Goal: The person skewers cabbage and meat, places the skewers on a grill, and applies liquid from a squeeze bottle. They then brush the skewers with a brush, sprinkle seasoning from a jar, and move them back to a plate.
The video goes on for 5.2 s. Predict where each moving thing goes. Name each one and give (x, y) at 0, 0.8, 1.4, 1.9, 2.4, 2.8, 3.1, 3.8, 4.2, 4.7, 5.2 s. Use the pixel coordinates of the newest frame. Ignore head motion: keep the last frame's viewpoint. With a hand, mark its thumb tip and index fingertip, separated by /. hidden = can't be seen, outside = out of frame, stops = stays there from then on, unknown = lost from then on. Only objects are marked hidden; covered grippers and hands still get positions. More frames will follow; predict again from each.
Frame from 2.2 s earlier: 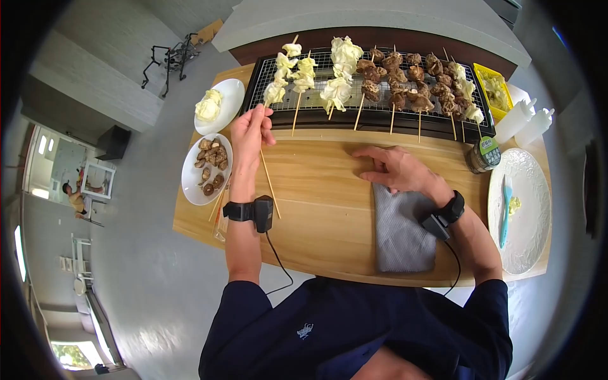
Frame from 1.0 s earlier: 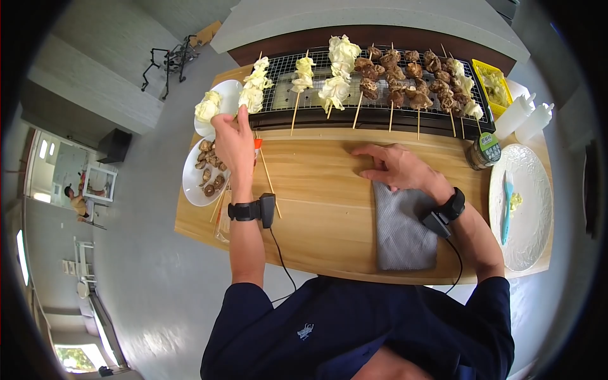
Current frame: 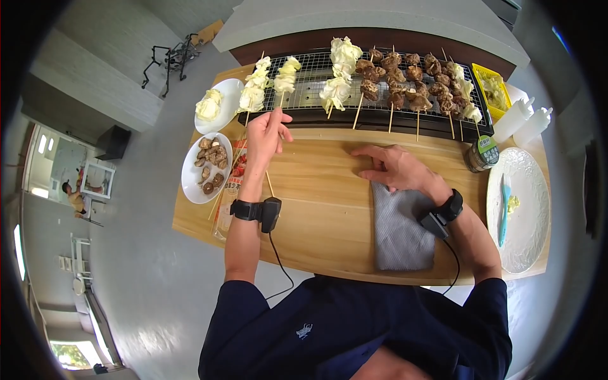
cabbage skewer: (340, 74) (340, 74) (343, 73) (340, 71) (315, 76) (299, 78) stops
brown mushroom skewer: (370, 76) (370, 76) (370, 76) (370, 76) (370, 76) (370, 76) (370, 76) (368, 73) (365, 63) (331, 73) (331, 73)
left hand: (279, 109)/(290, 122) (273, 102)/(255, 112) (342, 110)/(326, 117) (322, 96)/(328, 113) (298, 106)/(308, 116) (288, 108)/(297, 116) (272, 104)/(300, 115) (366, 114)/(364, 127) (352, 106)/(360, 121) (325, 110)/(338, 124) (321, 113)/(334, 123)

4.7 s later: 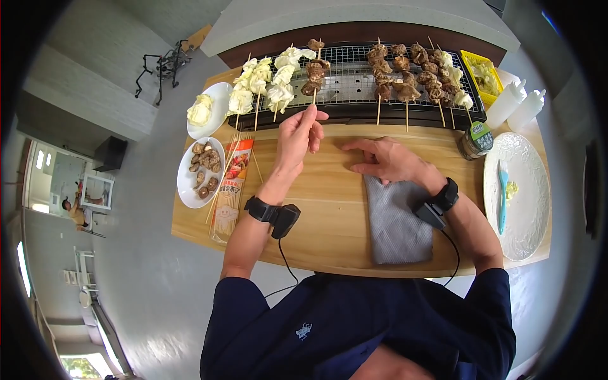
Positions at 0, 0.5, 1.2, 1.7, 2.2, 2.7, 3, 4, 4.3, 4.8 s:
brown mushroom skewer: (381, 71) (381, 71) (381, 71) (381, 71) (381, 71) (381, 71) (381, 71) (372, 66) (359, 65) (332, 71)
left hand: (312, 107)/(326, 120) (308, 110)/(321, 119) (316, 112)/(326, 120) (313, 112)/(321, 118) (315, 114)/(323, 119) (320, 116)/(329, 123) (315, 122)/(309, 135) (371, 102)/(373, 121) (365, 103)/(372, 118) (343, 102)/(357, 114)

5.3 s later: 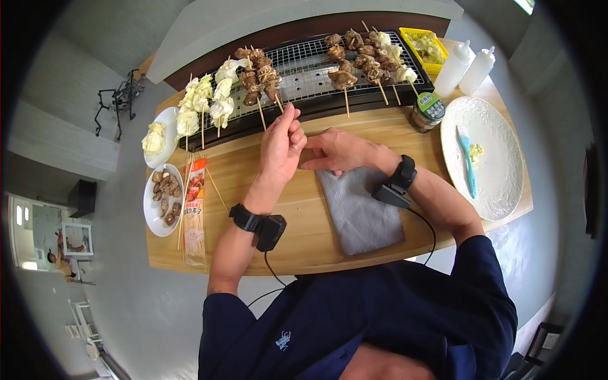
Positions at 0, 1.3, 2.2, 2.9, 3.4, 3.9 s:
brown mushroom skewer: (339, 63) (330, 63) (281, 70) (289, 71) stops
left hand: (287, 107)/(297, 114) (261, 150)/(269, 156) (269, 156)/(276, 161) (276, 158)/(282, 162) (281, 161)/(287, 167) (281, 161)/(286, 167)
right hand: (309, 168)/(313, 158) (350, 94)/(332, 95) (295, 95)/(288, 110) (321, 97)/(296, 120) (387, 97)/(369, 94) (379, 85)/(363, 81)

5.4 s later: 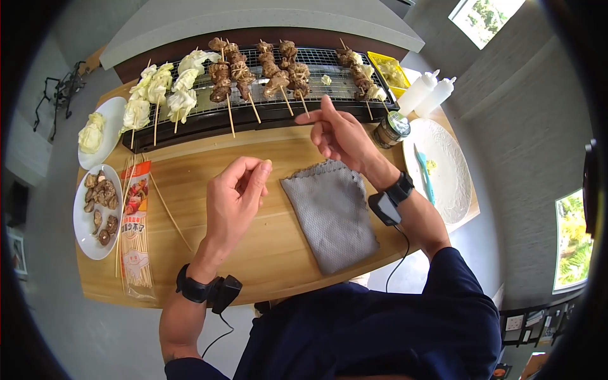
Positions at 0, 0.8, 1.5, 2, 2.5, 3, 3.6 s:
brown mushroom skewer: (357, 74) (356, 74) (318, 70) (318, 71) stops
cabbage skewer: (367, 74) (367, 74) (367, 74) (367, 74) (367, 74) (366, 75) (342, 68)
right hand: (326, 99)/(300, 122) (369, 109)/(361, 107) (332, 102)/(321, 110) (345, 102)/(325, 115) (394, 104)/(372, 102) (383, 106)/(375, 96) (358, 105)/(348, 117)

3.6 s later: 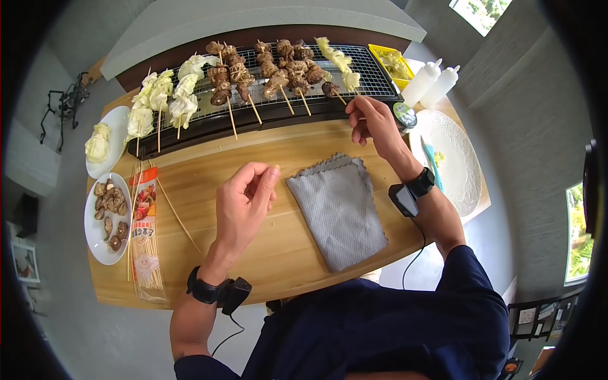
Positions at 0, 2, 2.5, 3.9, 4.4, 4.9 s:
cabbage skewer: (341, 63) (348, 65) (348, 65) (371, 63) (370, 69) (370, 69)
right hand: (360, 99)/(350, 113) (353, 93)/(323, 107) (345, 94)/(330, 102) (386, 98)/(377, 108) (395, 103)/(370, 111) (345, 96)/(326, 108)

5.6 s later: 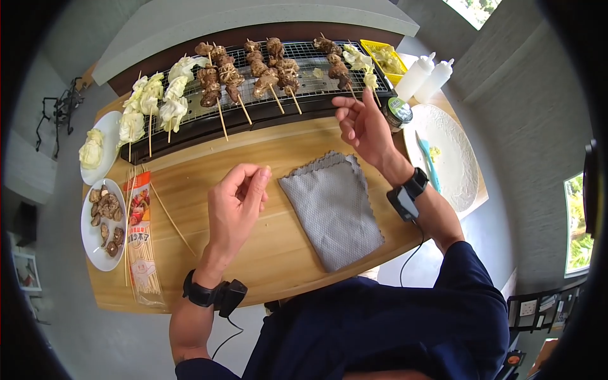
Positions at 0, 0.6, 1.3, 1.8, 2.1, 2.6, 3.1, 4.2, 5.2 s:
brown mushroom skewer: (283, 66) (285, 67) (307, 60) (288, 58) (295, 60) (309, 52) (302, 61) (287, 68) (296, 64)
right hand: (365, 90)/(335, 105) (306, 96)/(290, 106) (321, 90)/(311, 101) (311, 89)/(300, 98) (315, 93)/(305, 103) (323, 89)/(313, 102) (319, 92)/(309, 107) (295, 104)/(277, 122) (313, 106)/(309, 113)

